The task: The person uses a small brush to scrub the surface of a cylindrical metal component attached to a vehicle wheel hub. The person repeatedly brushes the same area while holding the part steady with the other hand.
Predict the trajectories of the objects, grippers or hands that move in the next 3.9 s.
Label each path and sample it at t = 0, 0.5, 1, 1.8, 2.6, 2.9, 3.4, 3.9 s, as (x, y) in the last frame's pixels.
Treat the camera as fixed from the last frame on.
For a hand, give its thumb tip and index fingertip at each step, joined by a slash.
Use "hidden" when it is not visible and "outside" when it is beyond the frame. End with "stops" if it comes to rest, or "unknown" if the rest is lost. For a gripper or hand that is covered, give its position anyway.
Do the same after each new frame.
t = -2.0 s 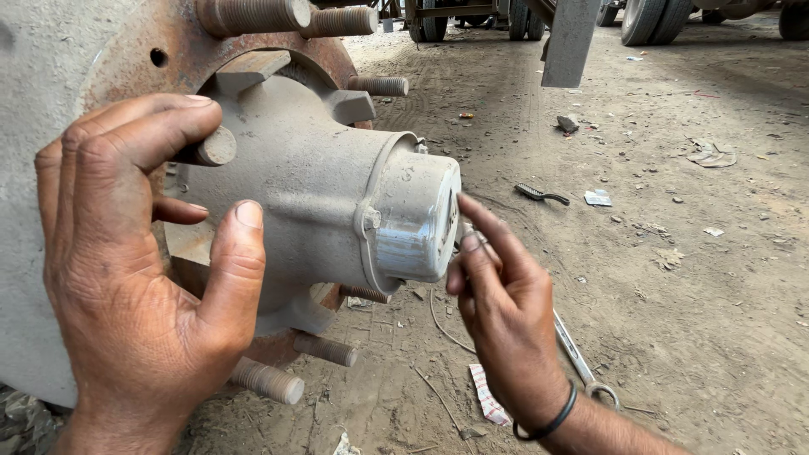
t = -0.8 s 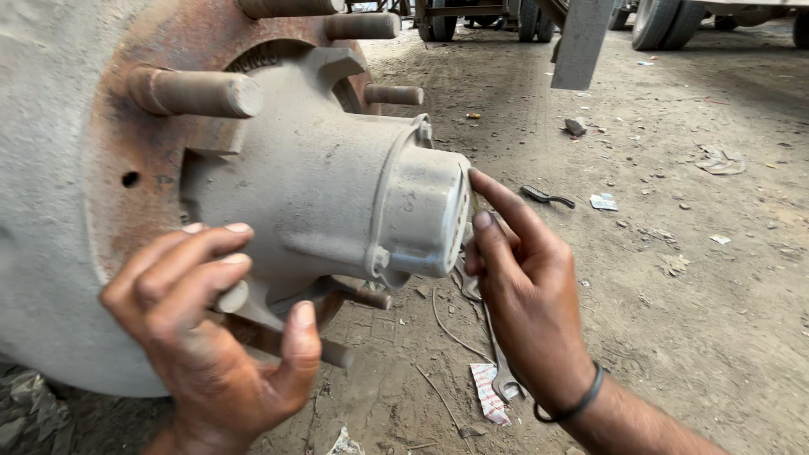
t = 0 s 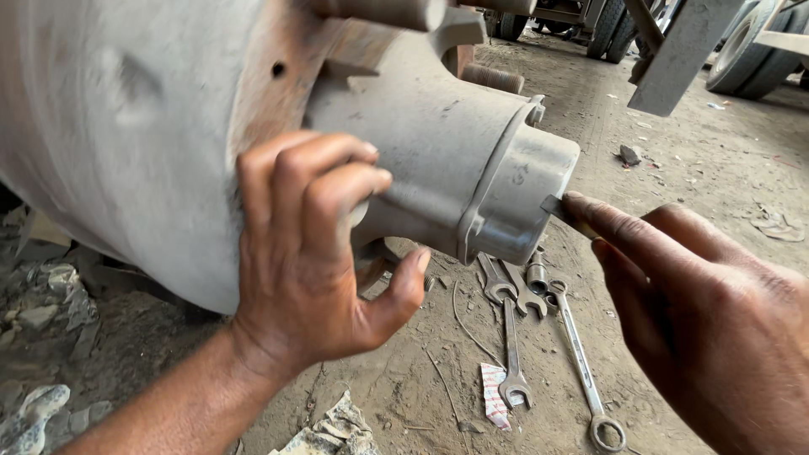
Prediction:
grey wheel hub with brake drum and studs: (297, 114) (238, 140) (230, 145) (230, 160) (228, 161) (231, 166) (228, 160) (226, 161)
small yellow-handled scraping tool: (579, 222) (562, 238) (531, 230) (521, 232) (532, 252) (506, 245) (524, 249) (537, 257)
left hand: (418, 247)/(373, 176) (417, 208)/(376, 143) (419, 198)/(378, 141) (415, 217)/(369, 154) (409, 211)/(367, 166) (411, 208)/(369, 161) (401, 209)/(367, 164) (399, 205)/(362, 168)
right hand: (608, 263)/(592, 220) (588, 270)/(568, 234) (555, 259)/(534, 228) (542, 251)/(515, 216) (547, 265)/(524, 236) (529, 270)/(507, 244) (542, 275)/(521, 249) (544, 273)/(524, 239)

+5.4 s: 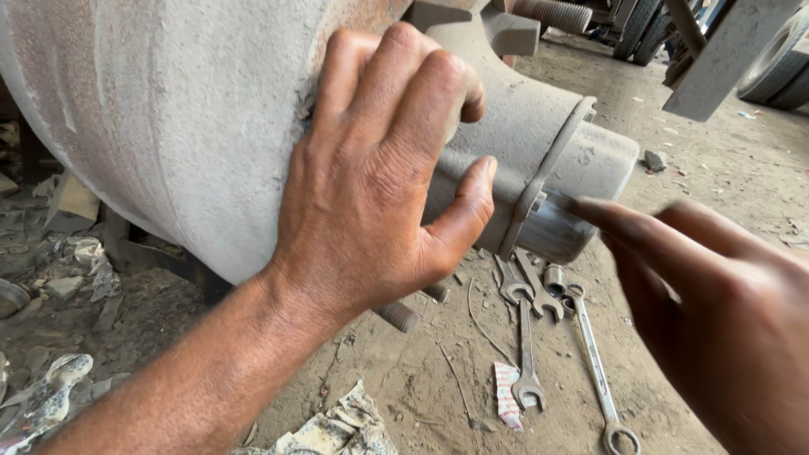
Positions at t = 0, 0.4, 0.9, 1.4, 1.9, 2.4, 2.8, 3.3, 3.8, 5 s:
grey wheel hub with brake drum and studs: (310, 95) (310, 93) (313, 89) (312, 89) (307, 92) (311, 89) (312, 91) (316, 91) (319, 94) (323, 84)
small yellow-handled scraping tool: (580, 212) (602, 218) (599, 217) (609, 223) (585, 211) (574, 203) (570, 208) (572, 210) (571, 217) (577, 202)
right hand: (609, 244)/(585, 209) (635, 244)/(614, 217) (628, 244)/(606, 216) (628, 245)/(607, 212) (610, 241)/(585, 208) (600, 238)/(576, 210) (605, 243)/(578, 212) (598, 251)/(577, 216) (603, 259)/(581, 222) (608, 244)/(586, 211)

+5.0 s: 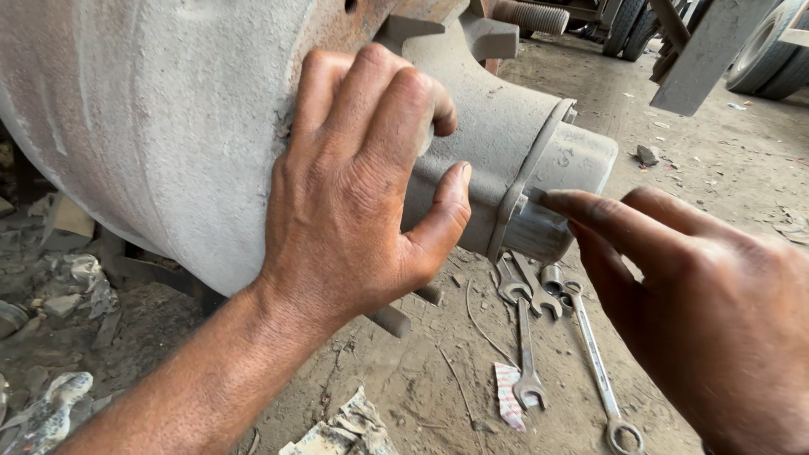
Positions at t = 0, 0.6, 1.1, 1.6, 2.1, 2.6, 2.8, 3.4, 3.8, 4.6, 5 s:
grey wheel hub with brake drum and studs: (288, 107) (281, 111) (283, 107) (279, 111) (279, 106) (281, 99) (283, 108) (289, 90) (289, 89) (375, 93) (375, 93)
small yellow-handled scraping tool: (551, 205) (574, 223) (571, 221) (545, 215) (537, 207) (572, 245) (599, 236) (569, 225) (571, 220) (654, 226) (612, 245)
left hand: (457, 173)/(437, 139) (452, 181)/(438, 134) (452, 179)/(438, 132) (451, 178)/(437, 130) (450, 181)/(436, 133) (449, 177)/(432, 125) (451, 176)/(433, 130) (452, 177)/(437, 126) (450, 179)/(437, 127) (495, 154)/(454, 64) (636, 266)/(621, 247)
right hand: (582, 244)/(560, 213) (598, 253)/(576, 226) (596, 251)/(571, 218) (583, 258)/(565, 233) (567, 250)/(552, 219) (596, 288)/(581, 258) (617, 280)/(609, 252) (595, 271)/(578, 230) (601, 261)/(576, 218) (622, 226)/(624, 168) (610, 226)/(597, 214)

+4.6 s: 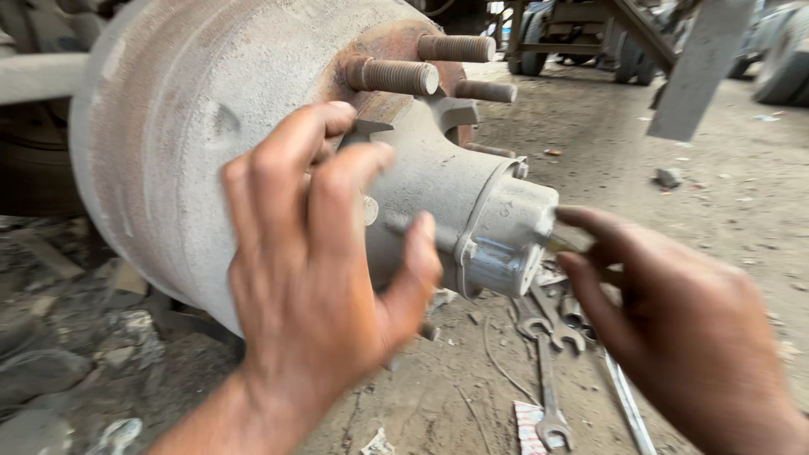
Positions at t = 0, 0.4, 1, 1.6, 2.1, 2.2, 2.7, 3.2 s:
grey wheel hub with brake drum and studs: (341, 171) (341, 171) (341, 171) (341, 171) (329, 190) (327, 190) (332, 206) (338, 192)
small yellow-handled scraping tool: (584, 258) (556, 275) (475, 318) (499, 329) (513, 336) (512, 334) (508, 320) (521, 334)
left hand: (415, 223)/(370, 173) (566, 293)/(558, 278) (484, 332)/(492, 337) (499, 338)/(518, 351) (511, 345)/(522, 355) (507, 343)/(515, 349) (502, 324)/(523, 336) (516, 338)/(537, 356)
right hand: (557, 260)/(555, 211) (558, 258)/(550, 248) (556, 244)/(549, 235) (587, 208)/(581, 188) (627, 169)/(592, 158) (626, 166)/(595, 157) (631, 174)/(598, 160) (628, 174)/(588, 161)

